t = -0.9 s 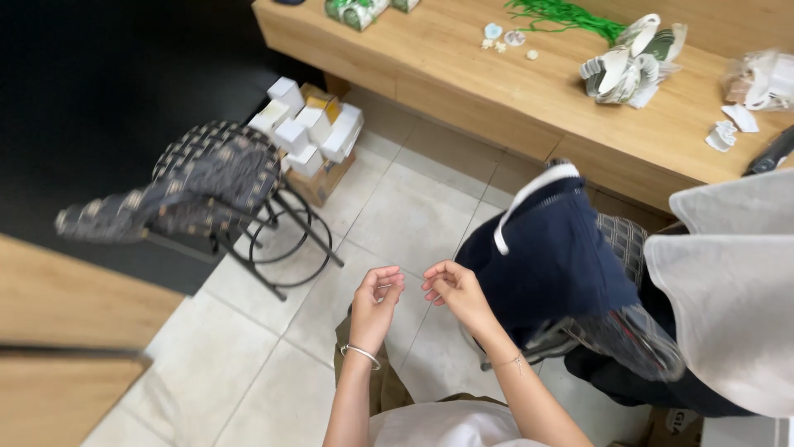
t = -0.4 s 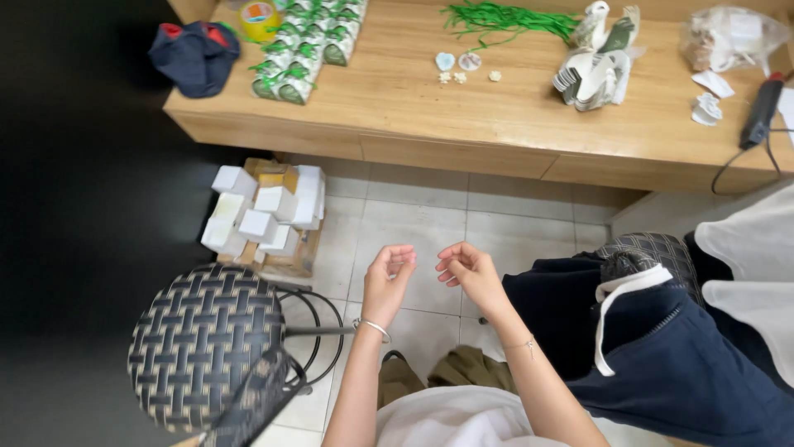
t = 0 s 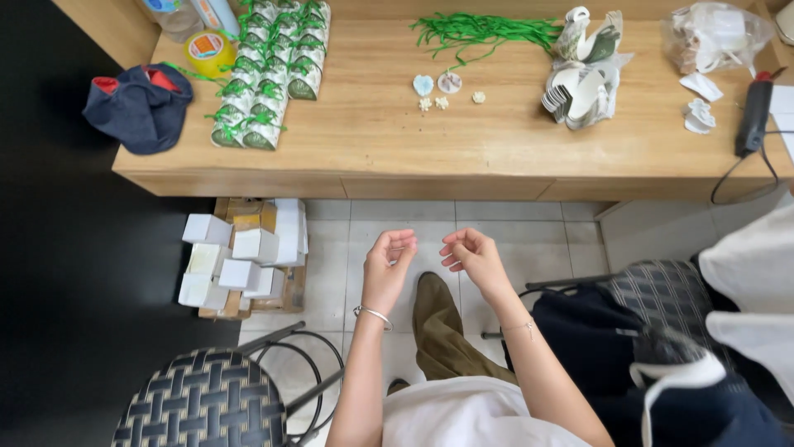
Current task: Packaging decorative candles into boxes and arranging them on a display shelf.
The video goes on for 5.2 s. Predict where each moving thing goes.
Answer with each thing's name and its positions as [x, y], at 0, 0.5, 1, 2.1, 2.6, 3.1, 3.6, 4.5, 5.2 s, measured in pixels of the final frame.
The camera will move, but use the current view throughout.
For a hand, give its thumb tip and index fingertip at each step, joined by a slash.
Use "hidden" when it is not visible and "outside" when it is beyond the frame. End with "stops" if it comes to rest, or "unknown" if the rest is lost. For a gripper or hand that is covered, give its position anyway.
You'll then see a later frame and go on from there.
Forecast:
small cream flower-shaped candle: [426, 104] [426, 104] [426, 104] [429, 90] [455, 68] [435, 87] [363, 148] [356, 420] outside
left hand: [412, 246]/[411, 234] [426, 150]/[410, 137] [429, 115]/[420, 103] [436, 87]/[428, 79] [465, 65]/[451, 59] [450, 81]/[425, 78] [389, 147]/[351, 135] [365, 413]/[348, 430] outside
right hand: [456, 244]/[446, 242] [453, 144]/[448, 140] [451, 133]/[448, 129] [444, 96]/[435, 96] [474, 67]/[458, 65] [447, 73]/[427, 77] [366, 133]/[351, 141] [330, 419]/[344, 419] outside

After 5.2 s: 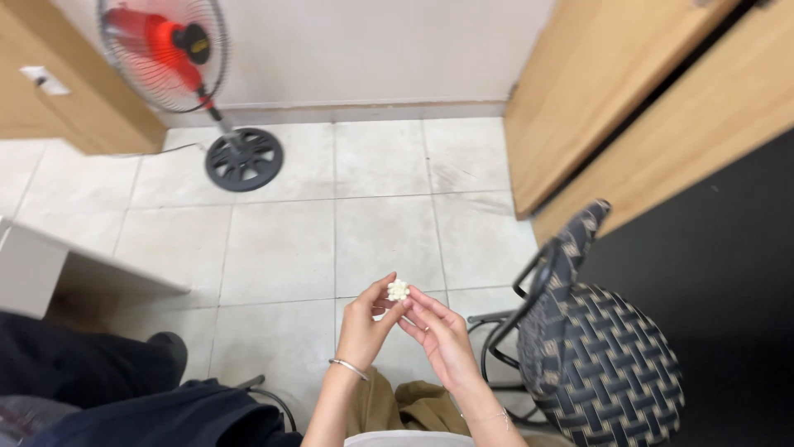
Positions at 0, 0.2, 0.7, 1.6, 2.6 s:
small cream flower-shaped candle: [398, 291] [390, 270] [317, 170] [125, 69] outside
left hand: [406, 302]/[394, 272] [393, 283]/[384, 256] [317, 174]/[311, 170] [130, 57]/[110, 61] outside
right hand: [421, 307]/[409, 290] [414, 279]/[401, 266] [337, 174]/[328, 167] [144, 62]/[136, 72] outside

